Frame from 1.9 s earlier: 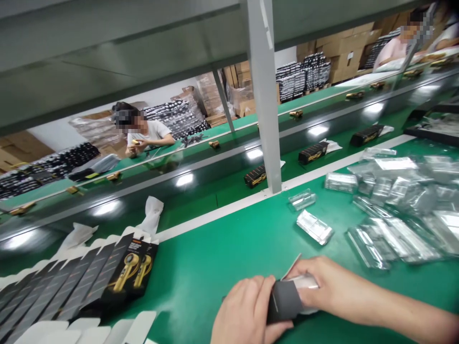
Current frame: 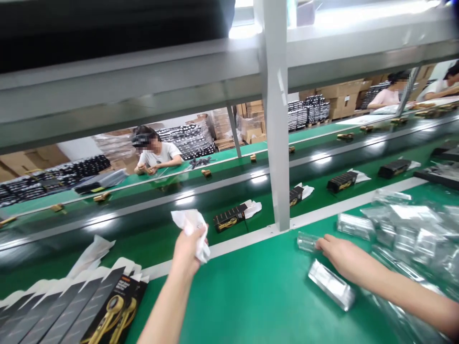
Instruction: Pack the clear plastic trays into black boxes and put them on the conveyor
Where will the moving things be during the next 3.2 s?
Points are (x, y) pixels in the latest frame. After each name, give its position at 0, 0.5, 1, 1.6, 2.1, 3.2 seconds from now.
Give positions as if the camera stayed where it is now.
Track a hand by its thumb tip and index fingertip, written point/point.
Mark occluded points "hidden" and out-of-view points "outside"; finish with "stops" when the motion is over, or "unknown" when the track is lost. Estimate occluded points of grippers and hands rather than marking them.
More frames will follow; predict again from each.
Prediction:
black product box: (127, 311) (127, 311) (127, 311) (127, 311) (124, 321) outside
white wrapped product: (192, 234) (250, 327) (254, 330) (263, 336) (298, 290) (305, 339)
clear plastic tray: (311, 243) (327, 249) (270, 323) (279, 340) (308, 293) (318, 335)
left hand: (205, 226)/(202, 226) (240, 289)/(247, 282) (238, 309)/(252, 291) (270, 329)/(265, 299) (135, 287)/(117, 288) outside/(249, 325)
right hand: (329, 249)/(321, 253) (338, 249)/(340, 258) (300, 334)/(293, 339) outside/(275, 314) (313, 309)/(301, 281) (319, 340)/(311, 336)

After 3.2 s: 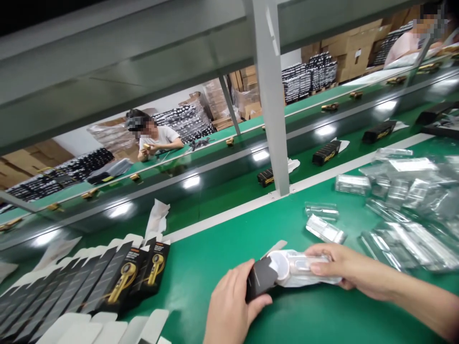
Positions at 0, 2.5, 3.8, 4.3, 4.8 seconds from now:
black product box: (260, 279) (231, 192) stops
black product box: (154, 268) (154, 268) (154, 268) (155, 272) (152, 258)
white wrapped product: (156, 220) (216, 227) (282, 242) (288, 244) (288, 247)
clear plastic tray: (321, 210) (303, 219) (303, 231) (305, 238) (303, 239)
left hand: (269, 298)/(252, 263) (216, 209)/(224, 212) (187, 243)/(181, 238) (139, 263)/(124, 262) (160, 250)/(148, 246)
right hand: (309, 266)/(303, 267) (320, 228)/(315, 212) (302, 245)/(295, 228) (306, 243)/(298, 233) (304, 244)/(295, 235)

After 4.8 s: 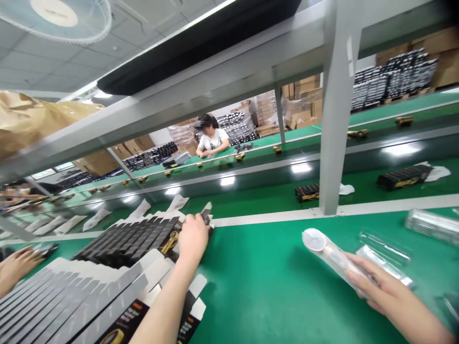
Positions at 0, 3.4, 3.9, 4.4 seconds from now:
black product box: (201, 229) (315, 185) stops
white wrapped product: (176, 204) (259, 190) hidden hidden
clear plastic tray: hidden (429, 236) (357, 231) (323, 226)
left hand: (210, 225)/(202, 219) (257, 196)/(252, 198) unknown
right hand: (349, 268)/(338, 257) (442, 253)/(420, 237) (380, 252)/(366, 236) (340, 242)/(332, 226)

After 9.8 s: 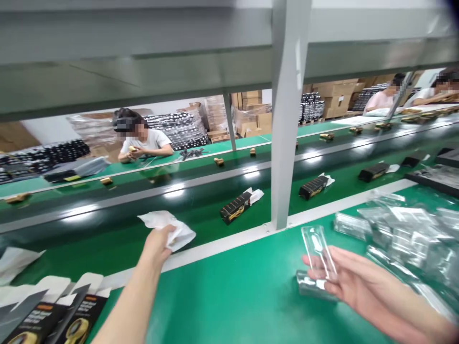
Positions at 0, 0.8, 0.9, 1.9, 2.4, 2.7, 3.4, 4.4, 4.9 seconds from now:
black product box: (82, 320) (82, 320) (82, 320) outside (166, 337) (246, 327) outside (219, 219) (219, 219)
white wrapped product: (169, 229) outside outside outside outside hidden hidden hidden hidden
white wrapped product: (16, 263) (16, 263) (16, 263) (16, 263) (16, 263) (16, 263) (16, 263) (16, 263) (127, 242)
clear plastic tray: (318, 253) outside outside (285, 298) (285, 301) (319, 318) outside hidden hidden
left hand: (178, 221)/(181, 220) (264, 319)/(265, 306) (263, 318)/(264, 304) (58, 314)/(34, 315) unknown
right hand: (329, 250)/(320, 259) outside/(265, 321) outside/(266, 317) (284, 314)/(275, 284) (285, 310)/(275, 286) (325, 323)/(302, 298) outside unknown

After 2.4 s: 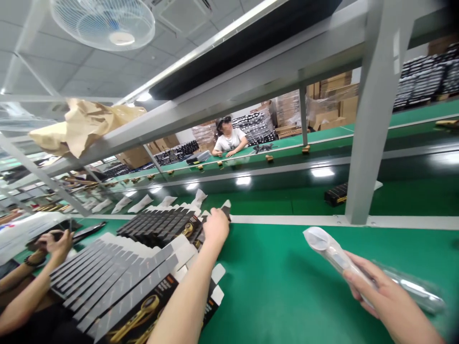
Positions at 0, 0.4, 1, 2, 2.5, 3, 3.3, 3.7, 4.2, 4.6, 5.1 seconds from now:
black product box: (252, 249) (306, 267) (330, 310) (288, 194) stops
black product box: hidden (214, 235) (214, 235) (214, 235) (214, 235) (214, 235) (214, 235) (214, 235) (214, 235) (214, 235) (221, 228)
white wrapped product: (336, 256) (368, 272) (385, 321) hidden hidden hidden hidden hidden hidden hidden hidden
white wrapped product: (199, 199) (199, 199) (199, 199) (199, 199) (232, 193) (272, 206) (297, 240) (306, 242) (313, 244) (306, 246) hidden
clear plastic tray: (348, 267) (384, 280) (394, 324) hidden hidden hidden hidden hidden hidden hidden hidden
clear plastic tray: hidden hidden hidden hidden hidden (375, 265) (370, 259) (312, 259) (321, 267) (322, 266) hidden
right hand: (346, 267)/(338, 256) (388, 279)/(367, 266) (386, 331)/(367, 316) unknown

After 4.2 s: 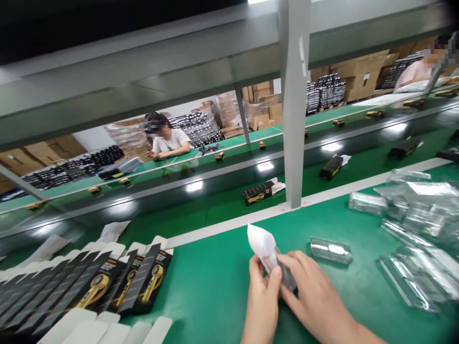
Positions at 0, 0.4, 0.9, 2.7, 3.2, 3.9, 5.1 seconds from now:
black product box: (148, 280) (148, 280) (159, 266) (269, 232) (233, 188) (242, 187) (242, 187)
clear plastic tray: hidden hidden hidden (405, 224) (389, 217) (319, 234) (308, 228)
left hand: (276, 268)/(267, 254) (276, 271)/(266, 251) (179, 254)/(170, 251) (264, 247)/(257, 228) (241, 190)/(237, 183) (283, 243)/(286, 239) (322, 257)/(297, 216)

